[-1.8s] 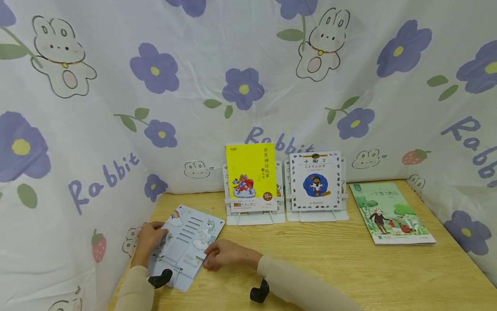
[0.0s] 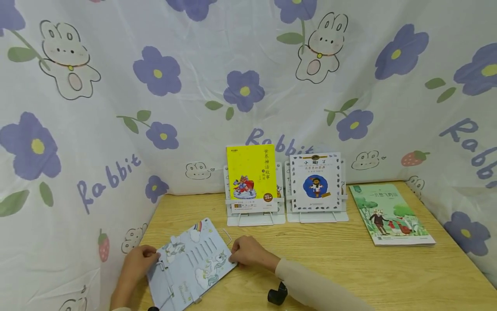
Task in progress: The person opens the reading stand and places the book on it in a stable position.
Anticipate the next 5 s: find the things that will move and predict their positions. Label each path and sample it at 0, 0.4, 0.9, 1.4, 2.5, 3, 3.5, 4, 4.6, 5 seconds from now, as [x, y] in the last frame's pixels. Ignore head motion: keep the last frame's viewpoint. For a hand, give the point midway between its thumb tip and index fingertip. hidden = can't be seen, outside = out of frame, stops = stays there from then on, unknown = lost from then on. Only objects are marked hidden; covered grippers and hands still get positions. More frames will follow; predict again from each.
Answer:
light blue unicorn reading stand: [193, 263] [203, 270] [222, 271] [249, 268] [285, 262] [285, 261] [286, 261] [285, 258] [281, 258] [278, 258]
left hand: [153, 250] [167, 249] [187, 244] [219, 235] [251, 234] [269, 238] [289, 253] [290, 239] [297, 237] [286, 226]
right hand: [226, 257] [237, 272] [256, 282] [284, 285] [319, 281] [313, 264] [314, 262] [307, 248] [295, 237] [288, 234]

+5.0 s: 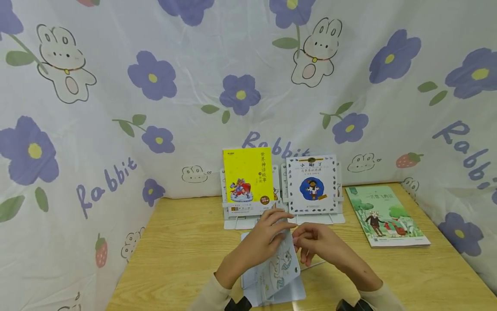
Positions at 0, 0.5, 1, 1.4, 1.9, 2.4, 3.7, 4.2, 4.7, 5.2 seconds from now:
light blue unicorn reading stand: [275, 261] [272, 261] [265, 262] [263, 262] [262, 262] [261, 263] [263, 260] [262, 259] [262, 259] [269, 259]
left hand: [283, 229] [275, 228] [263, 224] [258, 224] [256, 224] [256, 224] [262, 222] [259, 222] [261, 222] [272, 223]
right hand: [285, 237] [294, 228] [314, 245] [317, 251] [314, 246] [305, 242] [271, 268] [273, 267] [274, 263] [281, 261]

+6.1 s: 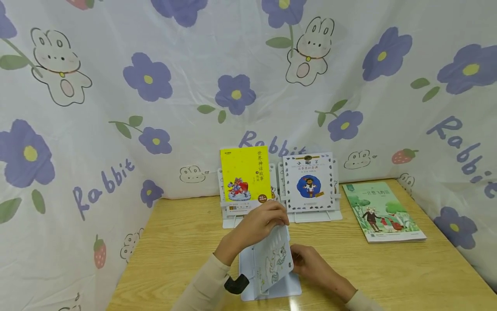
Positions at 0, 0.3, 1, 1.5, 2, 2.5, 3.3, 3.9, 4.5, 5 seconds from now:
light blue unicorn reading stand: [271, 254] [272, 254] [272, 254] [271, 252] [271, 252] [271, 250] [262, 252] [249, 254] [242, 253] [229, 251]
left hand: [278, 221] [278, 222] [278, 222] [266, 205] [253, 209] [257, 212] [243, 218] [224, 224] [214, 228] [199, 231]
right hand: [278, 260] [278, 260] [279, 259] [282, 257] [270, 275] [262, 281] [259, 288] [257, 289] [255, 283] [249, 273]

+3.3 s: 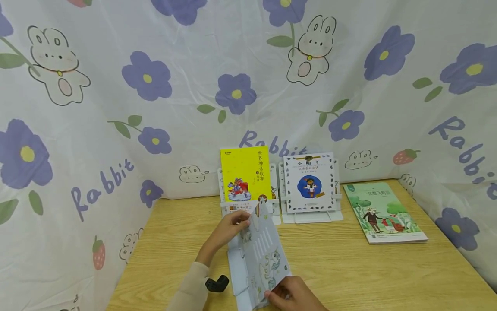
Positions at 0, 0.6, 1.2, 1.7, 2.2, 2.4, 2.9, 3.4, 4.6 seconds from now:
light blue unicorn reading stand: [262, 253] [249, 255] [242, 254] [229, 251] [212, 249] [205, 244] [192, 236] [181, 232] [182, 210]
left hand: [244, 218] [224, 224] [214, 229] [199, 232] [181, 232] [173, 231] [159, 229] [148, 227] [150, 210]
right hand: [259, 290] [258, 291] [255, 285] [249, 275] [235, 261] [228, 253] [216, 240] [205, 234] [206, 209]

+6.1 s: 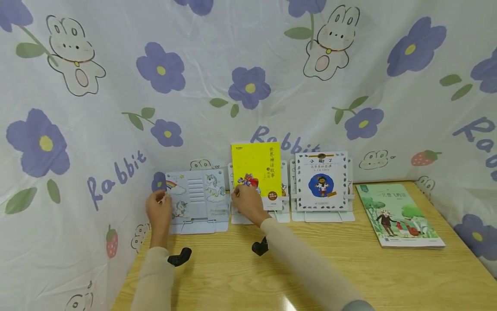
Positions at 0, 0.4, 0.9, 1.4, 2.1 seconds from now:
left hand: [162, 192] [185, 188] [234, 189] [282, 198] [329, 221]
right hand: [227, 194] [244, 188] [283, 182] [326, 189] [384, 200]

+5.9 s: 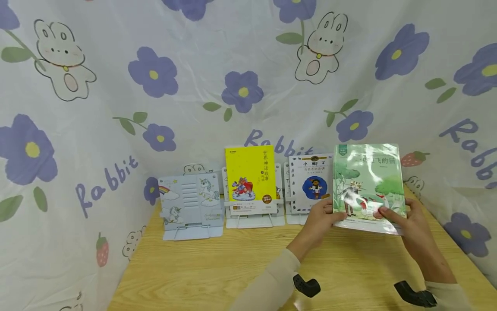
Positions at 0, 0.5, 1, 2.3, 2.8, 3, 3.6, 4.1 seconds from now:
green illustrated book: [368, 187] [345, 178] [325, 170] [276, 165] [249, 164] [240, 164] [219, 166] [203, 169]
left hand: [335, 206] [313, 198] [293, 189] [248, 187] [224, 185] [216, 186] [194, 182] [180, 184]
right hand: [378, 202] [358, 196] [340, 191] [292, 184] [268, 182] [259, 183] [239, 185] [225, 186]

